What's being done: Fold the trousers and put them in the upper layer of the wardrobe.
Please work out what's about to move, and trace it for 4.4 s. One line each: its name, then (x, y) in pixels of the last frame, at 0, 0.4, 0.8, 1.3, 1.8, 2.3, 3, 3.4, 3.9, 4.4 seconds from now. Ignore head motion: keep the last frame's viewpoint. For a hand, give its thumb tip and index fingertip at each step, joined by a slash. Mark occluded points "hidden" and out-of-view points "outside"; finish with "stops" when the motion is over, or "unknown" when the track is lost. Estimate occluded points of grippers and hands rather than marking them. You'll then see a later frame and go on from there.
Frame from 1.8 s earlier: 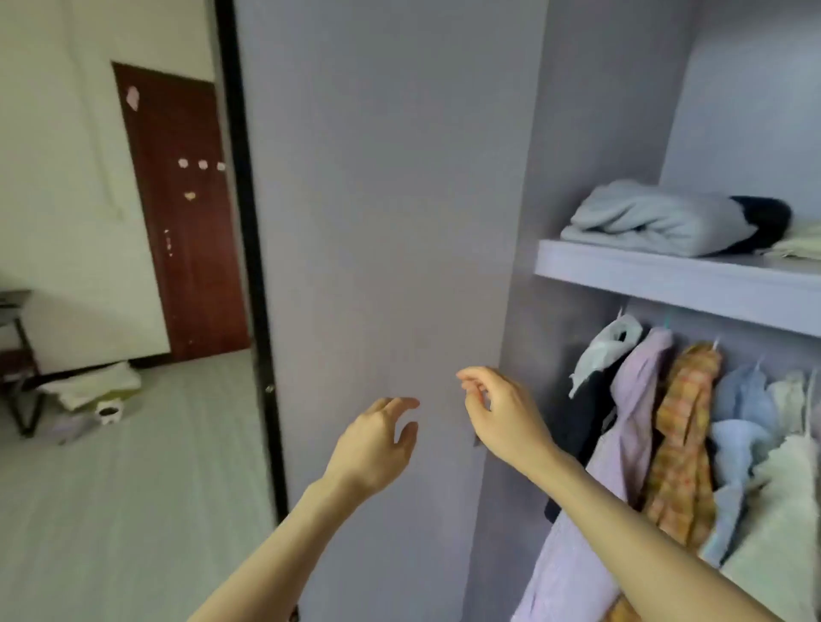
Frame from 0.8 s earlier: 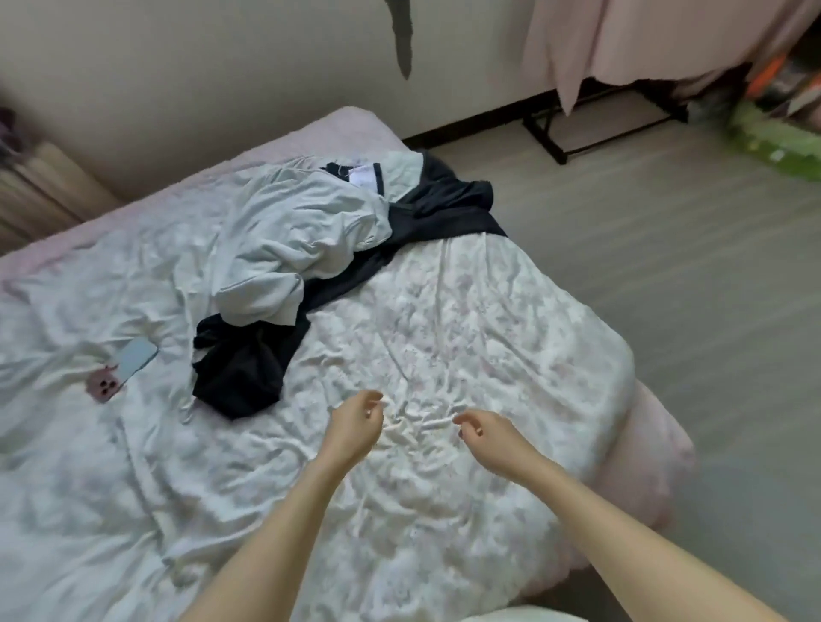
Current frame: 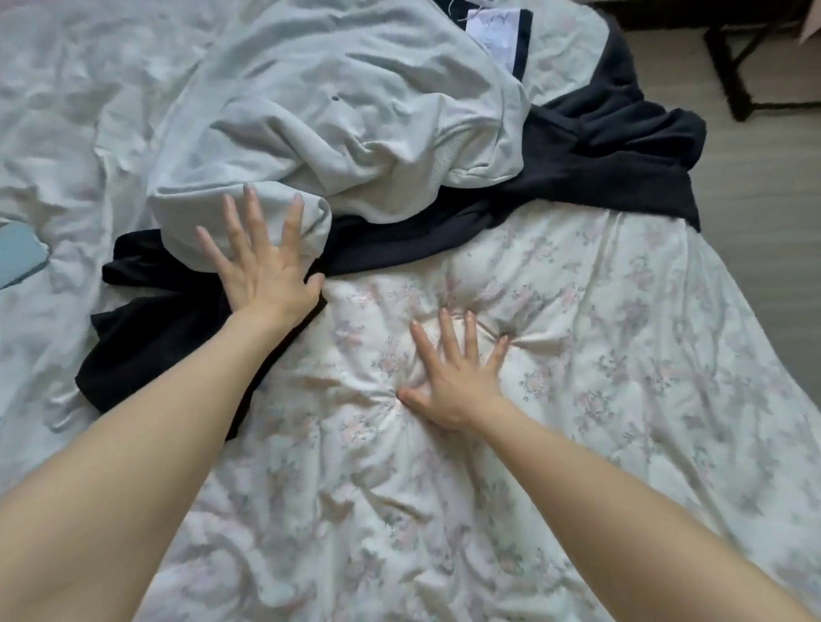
light grey hoodie with dog print: (346, 122) (317, 107) (350, 287) (456, 497) (452, 529) (458, 517) (469, 389) (482, 475) outside outside
left hand: (317, 274)/(292, 196) (284, 282)/(280, 273) outside/(415, 576) outside outside/(446, 610) (351, 614)/(352, 612) (438, 341)/(433, 279) (427, 431)/(428, 434) outside outside
right hand: (395, 387)/(413, 318) (414, 372)/(416, 328) (409, 438)/(414, 439) outside (511, 573)/(550, 481) outside (540, 345)/(529, 278) (622, 443)/(595, 416) outside outside

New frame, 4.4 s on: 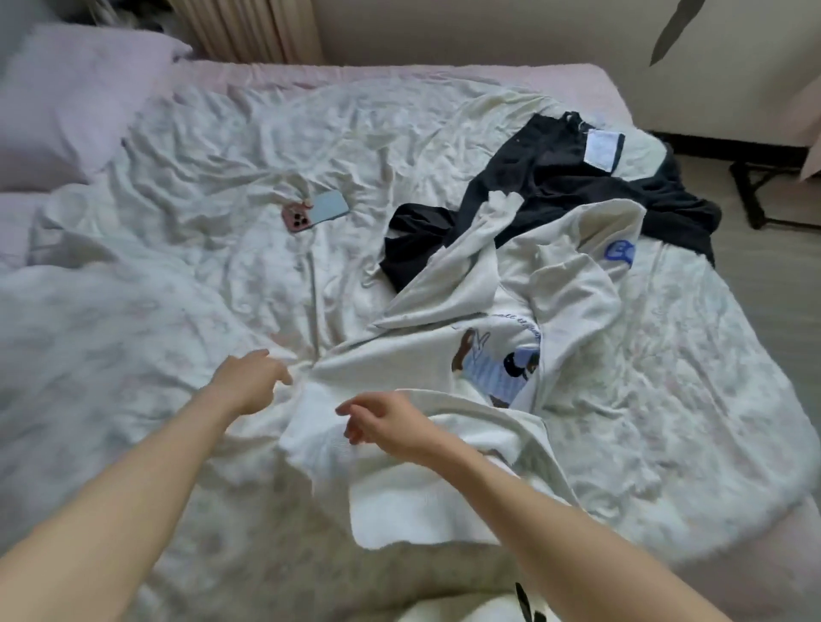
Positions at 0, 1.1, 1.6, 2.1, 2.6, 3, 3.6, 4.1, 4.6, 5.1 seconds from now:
light grey hoodie with dog print: (462, 365) (452, 399) (455, 414) (475, 399) (544, 415) (550, 425) (539, 400) (539, 365) (567, 341) (614, 345)
left hand: (258, 375)/(295, 371) (316, 471)/(351, 467) (370, 519)/(369, 494) (519, 471)/(512, 441) (607, 431)/(603, 444) (607, 528)/(645, 512) (554, 393)/(547, 366) (547, 335)/(537, 324) (605, 336)/(593, 323) (650, 363)/(647, 340)
right hand: (353, 413)/(339, 420) (473, 503)/(480, 480) (508, 505)/(500, 490) (516, 525)/(516, 530) (643, 615)/outside outside (618, 478)/(617, 460) (590, 370)/(589, 348) (675, 415)/(703, 396) (781, 406)/(771, 388)

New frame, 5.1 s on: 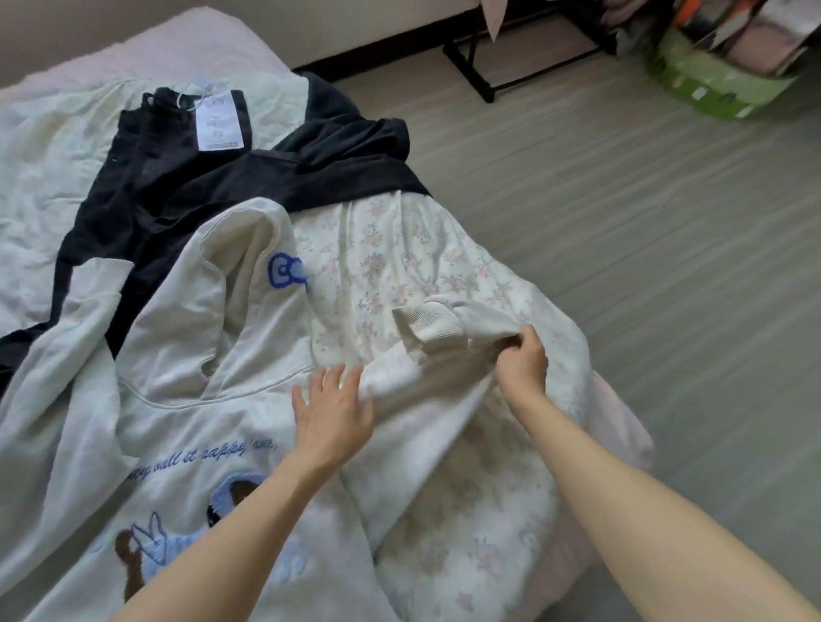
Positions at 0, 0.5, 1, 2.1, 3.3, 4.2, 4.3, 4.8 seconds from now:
light grey hoodie with dog print: (218, 487) (331, 425) (331, 432) (213, 564) (138, 546) (200, 562) (183, 576) (196, 524)
left hand: (366, 393)/(357, 357) (509, 397)/(508, 349) (475, 362)/(472, 352) (84, 571)/(88, 565) (102, 572)/(141, 545) (156, 605)/(179, 572) (115, 587)/(133, 553) (44, 437)/(52, 444)
right hand: (519, 351)/(503, 333) (663, 368)/(642, 359) (629, 324)/(624, 305) (212, 589)/(203, 538) (164, 388)/(186, 390) (368, 518)/(383, 499) (339, 512)/(357, 477) (328, 446)/(323, 443)

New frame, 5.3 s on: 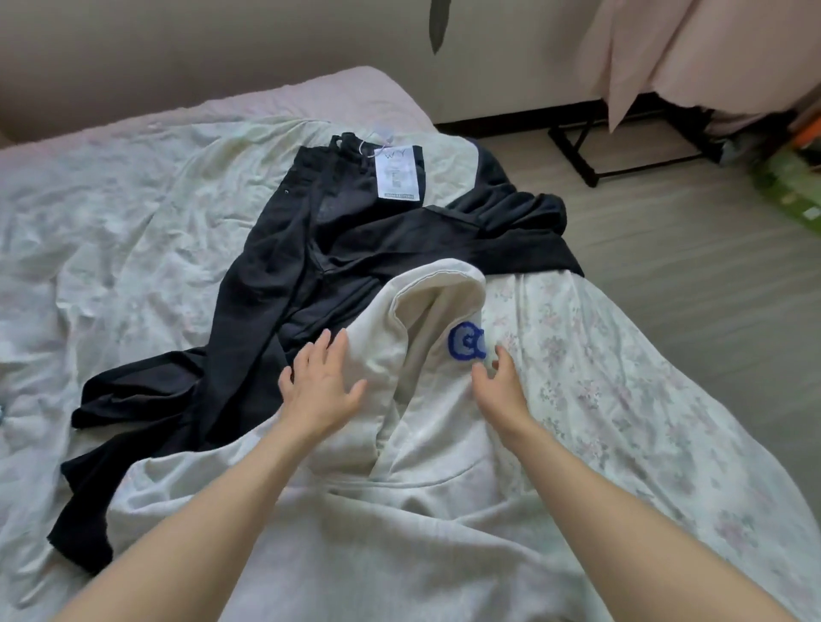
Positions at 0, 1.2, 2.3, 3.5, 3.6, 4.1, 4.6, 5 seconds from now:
light grey hoodie with dog print: (385, 513) outside outside outside outside outside outside outside
left hand: (363, 375)/(340, 324) (297, 566)/(299, 578) outside outside outside (311, 543)/(323, 469) (271, 529)/(260, 511) (291, 407)/(268, 389)
right hand: (475, 359)/(498, 340) outside outside outside outside (430, 570)/(430, 483) (501, 567)/(505, 534) (590, 437)/(575, 417)

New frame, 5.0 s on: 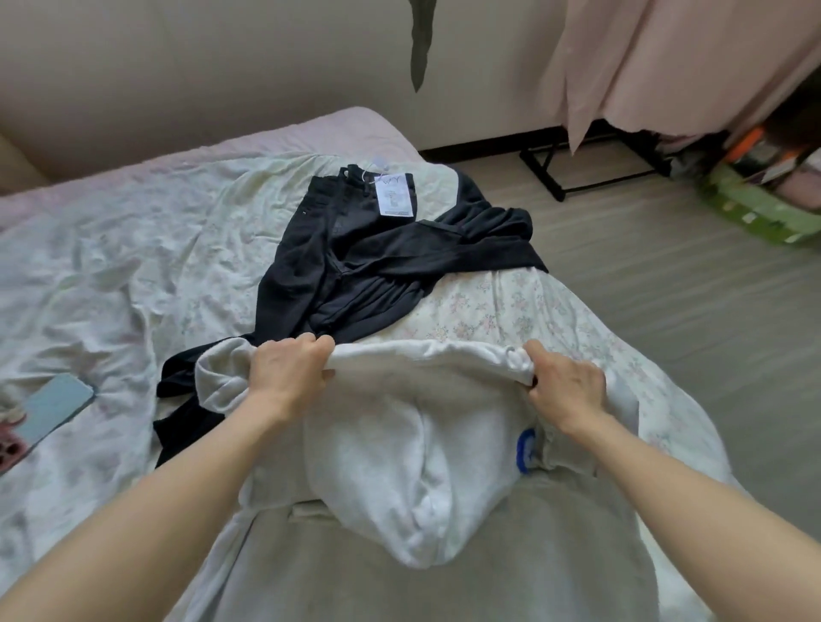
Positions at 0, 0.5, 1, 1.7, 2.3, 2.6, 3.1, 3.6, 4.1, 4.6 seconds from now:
light grey hoodie with dog print: (417, 494) (418, 593) outside outside outside outside outside outside outside outside
left hand: (336, 358)/(320, 346) (267, 516)/(275, 497) outside outside/(247, 610) (174, 588)/(187, 594) outside/(303, 591) outside outside outside outside
right hand: (542, 365)/(532, 354) (588, 524)/(571, 478) outside outside outside outside outside outside outside outside

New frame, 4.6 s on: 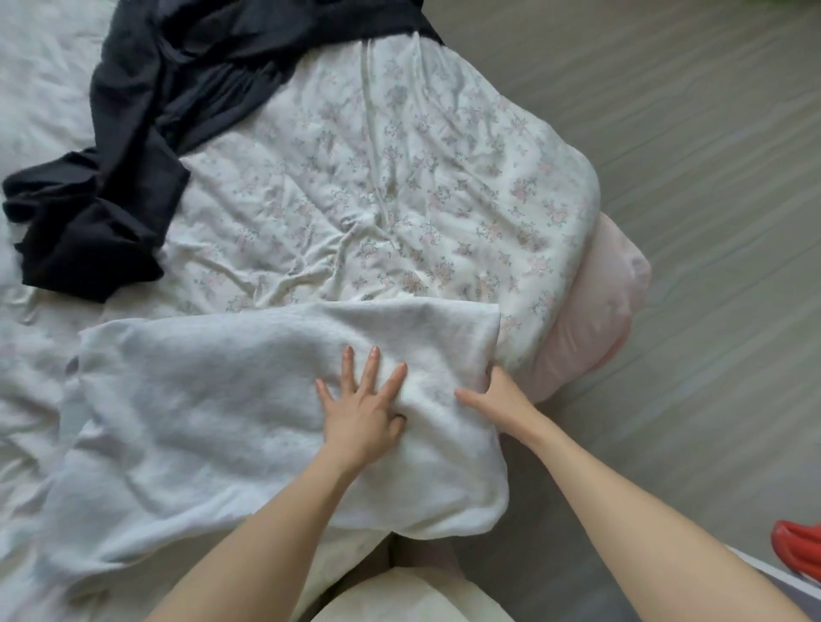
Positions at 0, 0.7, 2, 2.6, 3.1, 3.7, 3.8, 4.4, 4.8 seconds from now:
light grey hoodie with dog print: (282, 430) (143, 453) (139, 439) (143, 435) (142, 430) (151, 432) (163, 435) (174, 431) (169, 430)
left hand: (402, 412)/(402, 359) outside/(47, 440) (35, 481)/(43, 475) (215, 417)/(210, 358) (246, 368)/(242, 318) (135, 475)/(129, 427) (123, 459)/(98, 416) (130, 408)/(67, 381) (113, 408)/(100, 385)
right hand: (455, 388)/(467, 366) (87, 394)/(109, 370) (202, 491)/(217, 424) (248, 523)/(266, 466) (247, 564)/(244, 584) (195, 512)/(201, 456) (205, 499)/(214, 452) (177, 406)/(187, 354) (191, 405)/(284, 350)

